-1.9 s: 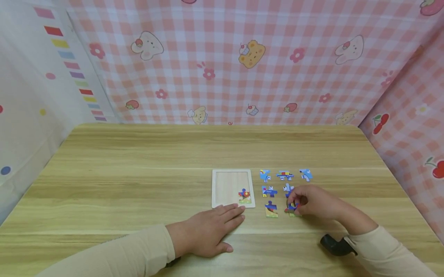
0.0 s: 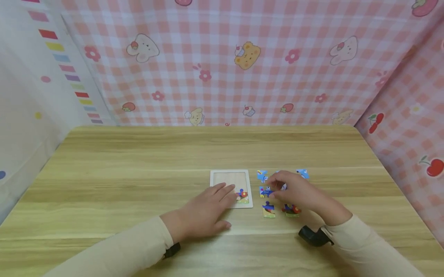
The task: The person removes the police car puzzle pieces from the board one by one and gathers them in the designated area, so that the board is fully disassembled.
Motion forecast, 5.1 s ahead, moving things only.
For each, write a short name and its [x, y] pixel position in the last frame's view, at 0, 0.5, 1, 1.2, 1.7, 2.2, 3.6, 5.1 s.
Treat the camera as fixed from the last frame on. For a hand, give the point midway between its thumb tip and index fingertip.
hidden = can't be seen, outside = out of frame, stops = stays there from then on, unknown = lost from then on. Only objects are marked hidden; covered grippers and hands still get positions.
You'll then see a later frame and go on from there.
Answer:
red, blue and green corner puzzle piece: [242, 197] [242, 197] [242, 197] [241, 196] [242, 196] [241, 196] [272, 183] [313, 209]
left hand: [232, 206] [220, 188] [217, 187] unknown
right hand: [265, 189] [251, 187] [240, 190] [240, 190] [239, 193] [239, 192] [271, 177] [307, 201]

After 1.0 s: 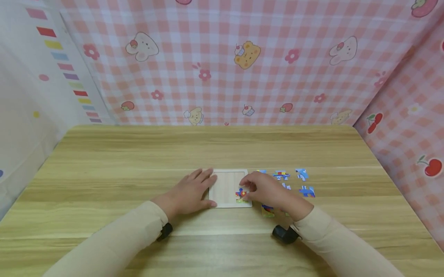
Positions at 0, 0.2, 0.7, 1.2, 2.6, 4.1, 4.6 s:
red, blue and green corner puzzle piece: [241, 196] [241, 196] [241, 195] [240, 195] [272, 182] [312, 208] [312, 208]
right hand: [240, 190] [239, 190] [239, 192] [238, 192] [271, 177] [306, 200] [305, 202]

